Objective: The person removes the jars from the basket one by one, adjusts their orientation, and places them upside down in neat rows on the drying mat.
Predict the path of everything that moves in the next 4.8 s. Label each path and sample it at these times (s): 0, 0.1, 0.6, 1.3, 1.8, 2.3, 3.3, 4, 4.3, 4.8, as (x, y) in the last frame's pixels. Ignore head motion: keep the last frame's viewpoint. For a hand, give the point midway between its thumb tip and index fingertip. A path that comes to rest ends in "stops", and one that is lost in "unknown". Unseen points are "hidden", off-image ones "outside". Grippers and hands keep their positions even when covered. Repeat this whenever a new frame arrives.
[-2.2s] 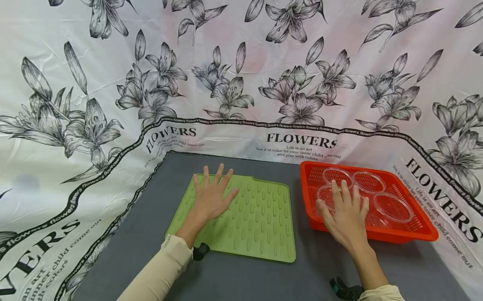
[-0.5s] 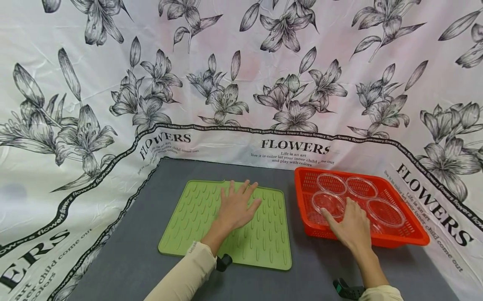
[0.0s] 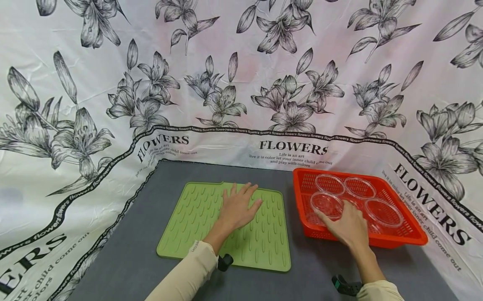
clear plastic jar: (322, 212) (322, 212) (323, 212) (327, 202) (320, 195) (298, 199) (284, 207) (282, 207) (278, 203) (272, 202)
left hand: (263, 192) (263, 193) (270, 197) (278, 190) (283, 190) (283, 191) (281, 200) (282, 200) (276, 195) (269, 193)
right hand: (332, 205) (332, 205) (332, 206) (336, 194) (328, 187) (307, 191) (289, 199) (289, 199) (289, 200) (284, 203)

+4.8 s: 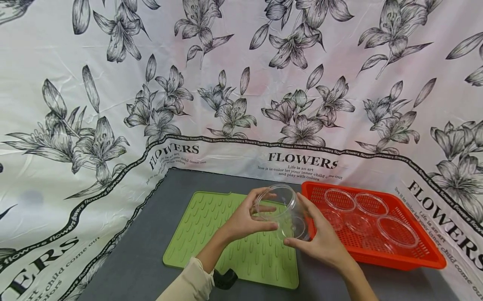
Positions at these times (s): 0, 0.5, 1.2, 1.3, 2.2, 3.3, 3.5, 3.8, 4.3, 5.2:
clear plastic jar: (281, 213) (279, 215) (277, 222) (277, 222) (271, 215) (272, 207) (272, 206) (268, 206) (247, 202) (215, 200)
left hand: (278, 204) (271, 202) (282, 216) (281, 217) (261, 205) (257, 199) (249, 196) (228, 192) (202, 207) (194, 216)
right hand: (293, 215) (290, 216) (284, 224) (285, 225) (296, 219) (295, 203) (293, 202) (286, 203) (261, 199) (223, 191)

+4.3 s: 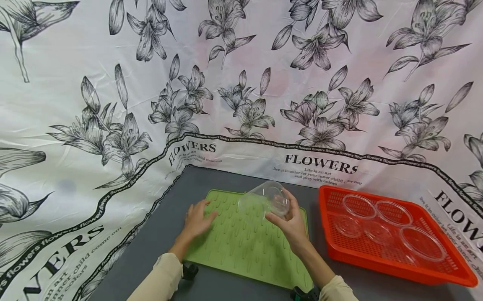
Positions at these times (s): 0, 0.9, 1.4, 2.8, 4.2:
clear plastic jar: (263, 202) (230, 198) (222, 198) stops
left hand: (217, 205) (209, 214) stops
right hand: (278, 201) (240, 191) (231, 189) (260, 178) (356, 195)

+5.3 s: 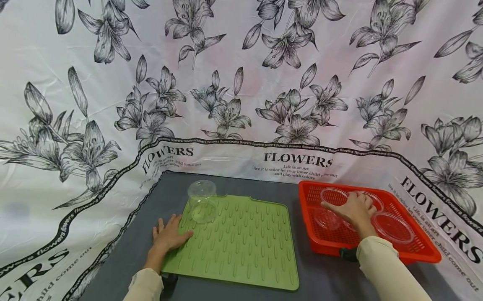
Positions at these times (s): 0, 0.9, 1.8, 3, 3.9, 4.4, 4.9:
clear plastic jar: (331, 207) (333, 197) (332, 195) (285, 202) (270, 214) (265, 214) (265, 212)
left hand: (191, 222) (191, 222) (186, 205) (251, 196) (269, 208) (264, 208) (260, 206)
right hand: (339, 198) (340, 188) (341, 185) (288, 192) (272, 207) stops

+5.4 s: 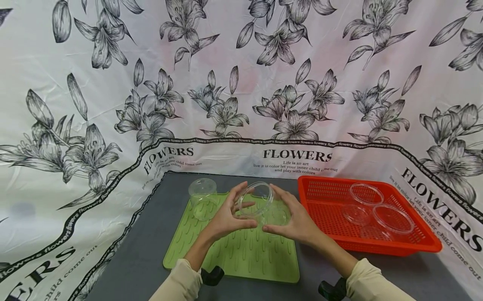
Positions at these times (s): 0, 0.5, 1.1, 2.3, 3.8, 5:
left hand: (255, 199) (261, 201) (267, 207) (244, 198) (240, 193) (226, 208)

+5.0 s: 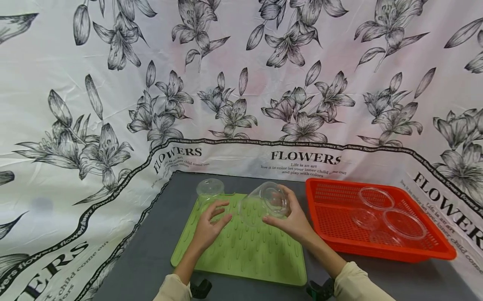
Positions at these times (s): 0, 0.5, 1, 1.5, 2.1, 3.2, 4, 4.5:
clear plastic jar: (263, 203) (259, 201) (257, 199) (255, 198) (250, 199) (244, 200) stops
left hand: (234, 208) (220, 220) (212, 227) (212, 230) stops
right hand: (275, 200) (268, 195) (264, 192) (263, 190) (257, 190) (252, 191) (282, 182) (302, 180)

